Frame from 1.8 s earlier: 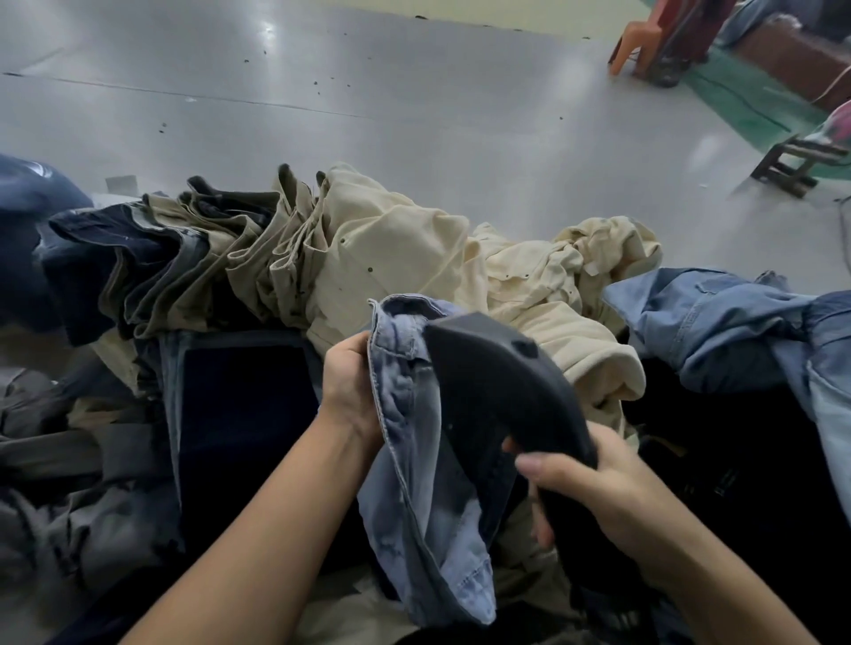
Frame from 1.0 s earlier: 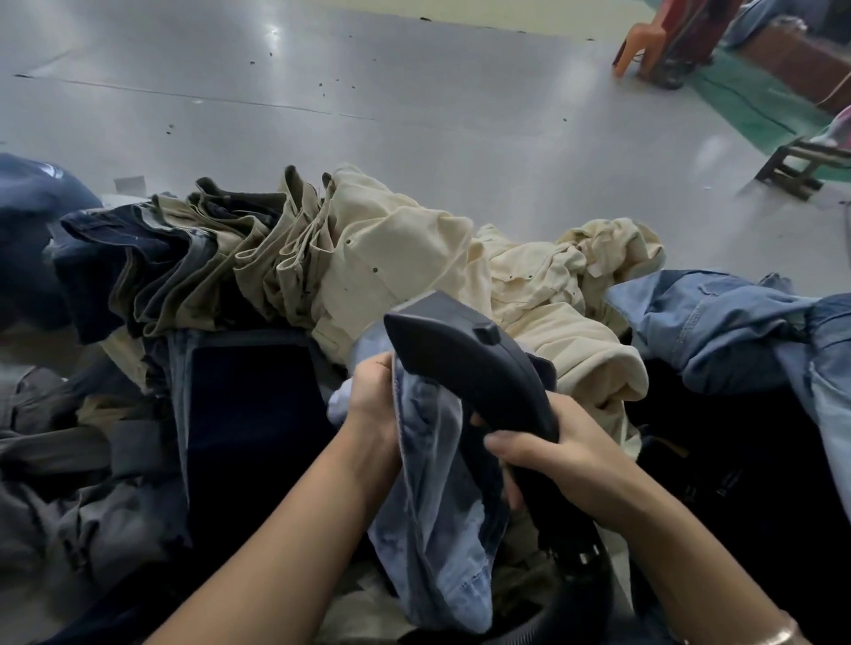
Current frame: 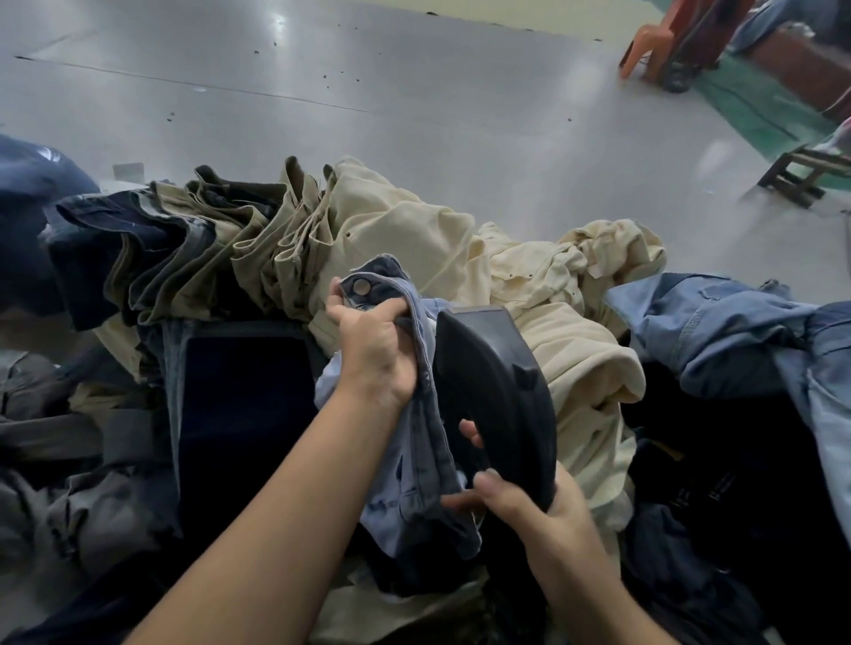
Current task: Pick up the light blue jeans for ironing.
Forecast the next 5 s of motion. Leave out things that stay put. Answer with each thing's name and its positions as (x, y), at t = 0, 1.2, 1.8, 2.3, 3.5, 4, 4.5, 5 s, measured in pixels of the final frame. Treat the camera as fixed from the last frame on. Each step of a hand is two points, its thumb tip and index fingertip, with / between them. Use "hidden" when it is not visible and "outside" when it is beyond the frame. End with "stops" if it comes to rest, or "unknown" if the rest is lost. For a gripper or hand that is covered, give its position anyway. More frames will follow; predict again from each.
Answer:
light blue denim shorts: (415, 446) (439, 435) (441, 455) (440, 457) (436, 469) (432, 458) (448, 392) (418, 428)
black handheld nozzle with hose: (505, 406) (641, 312) (555, 363) (571, 371) (555, 376) (604, 369) (647, 347) (582, 380)
left hand: (407, 305)/(348, 273) (433, 316)/(452, 327) (458, 357)/(489, 326) (442, 357)/(476, 339) (439, 367)/(484, 346) (451, 373)/(454, 374) (403, 262)/(434, 276) (401, 374)/(370, 334)
right hand: (473, 489)/(461, 447) (606, 341)/(595, 350) (529, 415)/(535, 433) (554, 424)/(544, 443) (528, 419)/(534, 444) (568, 405)/(561, 421) (614, 409)/(596, 429) (555, 431)/(559, 447)

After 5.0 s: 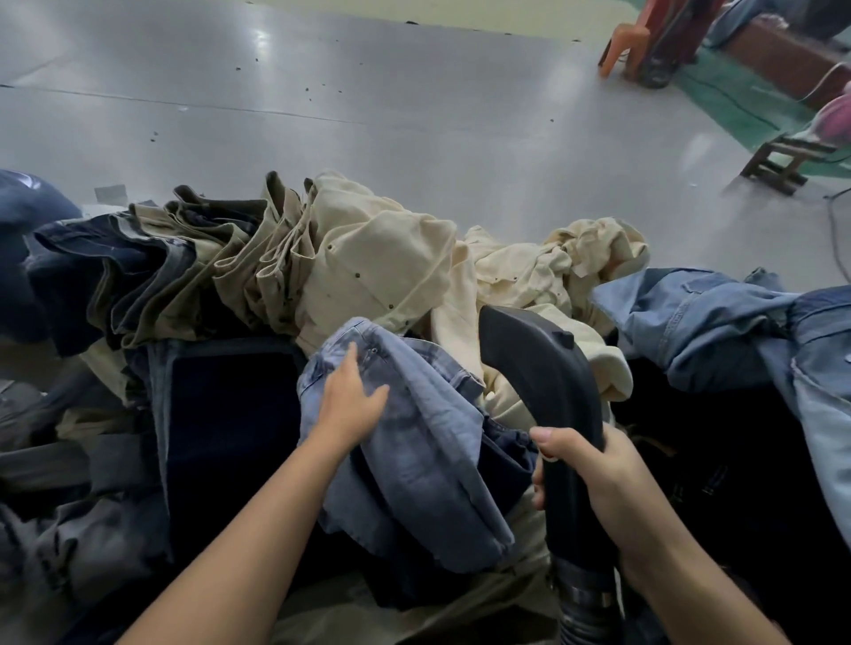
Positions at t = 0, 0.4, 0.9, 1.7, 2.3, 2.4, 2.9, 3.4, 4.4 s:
light blue denim shorts: (406, 439) (415, 388) (408, 380) (442, 385) (390, 361) (392, 367) (374, 341) (333, 337) (352, 341)
black handheld nozzle with hose: (556, 386) (608, 363) (590, 365) (607, 347) (569, 360) (562, 359) (605, 345) (553, 360) (515, 347)
left hand: (386, 385)/(354, 347) (393, 276)/(404, 266) (336, 383)/(317, 378) (441, 326)/(463, 317) (305, 338)/(300, 313) (350, 316)/(335, 278) (291, 211)/(294, 216) (432, 379)/(380, 337) (401, 347)/(404, 359)
right hand: (530, 439)/(536, 454) (553, 428)/(576, 446) (547, 398)/(551, 412) (555, 383)/(562, 397) (521, 407)/(531, 415) (521, 405)/(525, 412) (559, 402)/(550, 405) (510, 416)/(524, 424) (471, 406)/(483, 396)

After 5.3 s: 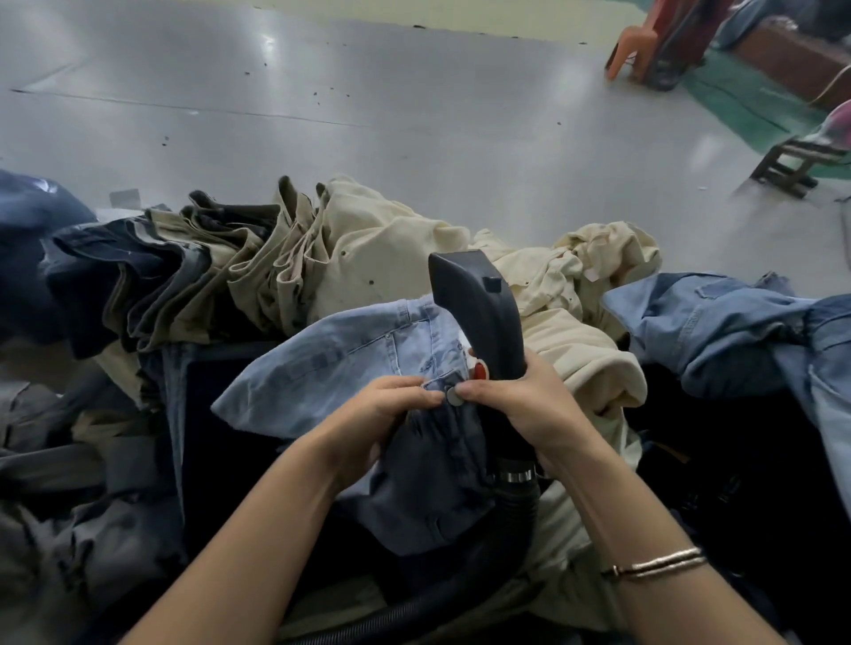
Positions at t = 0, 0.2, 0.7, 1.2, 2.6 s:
light blue denim shorts: (386, 406) (364, 388) (371, 396) (366, 393) (408, 405)
black handheld nozzle with hose: (488, 319) (487, 314) (515, 335) (526, 317) (545, 323)
left hand: (448, 403)/(468, 395) (450, 390)/(443, 404) (481, 418)/(479, 415) (481, 431)/(446, 409) (323, 337)/(383, 344)
right hand: (451, 391)/(457, 368) (453, 383)/(474, 362) (481, 394)/(484, 380) (487, 377)/(484, 367) (510, 402)/(500, 375)

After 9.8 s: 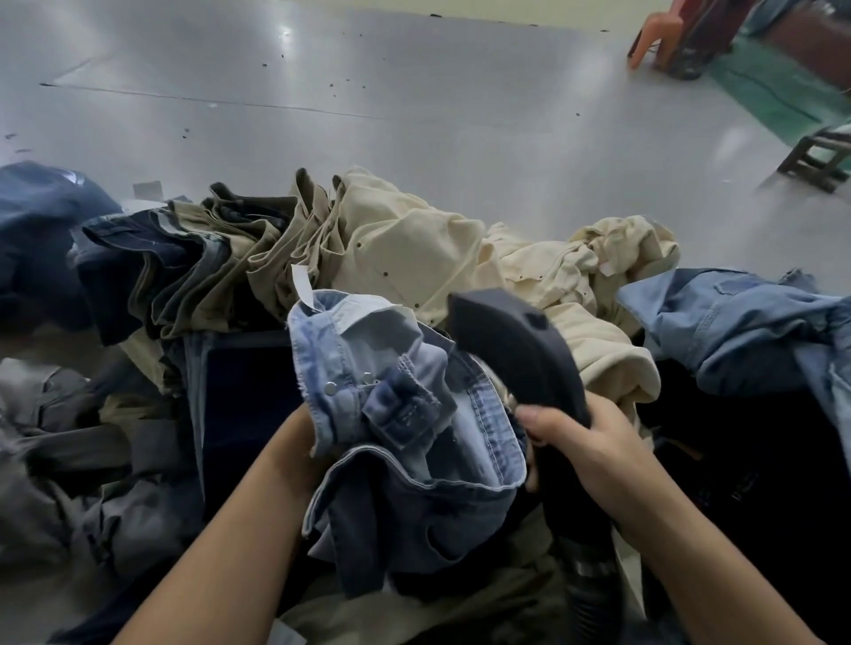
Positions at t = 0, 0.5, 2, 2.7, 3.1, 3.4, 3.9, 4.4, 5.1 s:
light blue denim shorts: hidden hidden (442, 425) (457, 434) (460, 444) (448, 419) (429, 402) (443, 417) (411, 443)
black handheld nozzle with hose: (535, 366) (598, 327) (503, 378) (613, 332) (588, 341) (642, 330) (586, 312) (558, 289) (517, 315)
right hand: (515, 417)/(520, 434) (562, 391)/(551, 391) (481, 427)/(488, 419) (579, 368)/(571, 365) (559, 381)/(553, 379) (605, 368)/(592, 369) (545, 381)/(531, 361) (513, 358)/(493, 332) (480, 392)/(468, 373)

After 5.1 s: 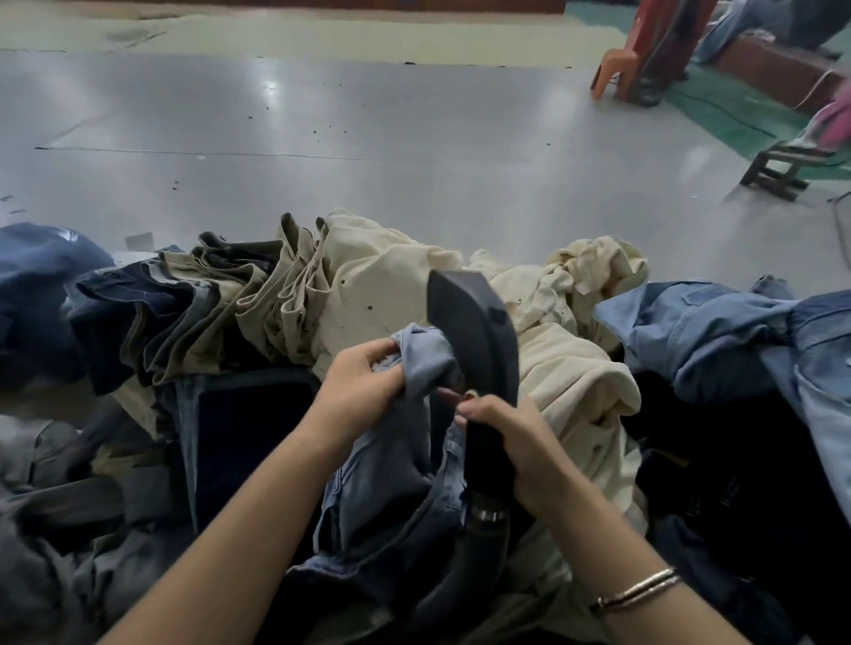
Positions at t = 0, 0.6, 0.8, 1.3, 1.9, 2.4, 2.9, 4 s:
light blue denim shorts: (392, 472) (391, 462) (399, 462) (383, 463) (388, 473) (378, 451) (394, 429) (428, 428)
black handheld nozzle with hose: (484, 342) (514, 315) (477, 332) (495, 311) (461, 341) (495, 278) (558, 228) (567, 257)
left hand: (417, 364)/(430, 348) (382, 367)/(394, 343) (413, 369)/(420, 327) (365, 385)/(384, 350) (415, 400)/(429, 338) (352, 368)/(356, 349) (400, 368)/(400, 362) (430, 390)/(439, 381)
right hand: (454, 417)/(442, 399) (476, 377)/(461, 375) (447, 385)/(434, 382) (462, 373)/(454, 374) (440, 404)/(434, 399) (458, 349)/(453, 340) (534, 323)/(510, 305) (532, 332)/(524, 320)

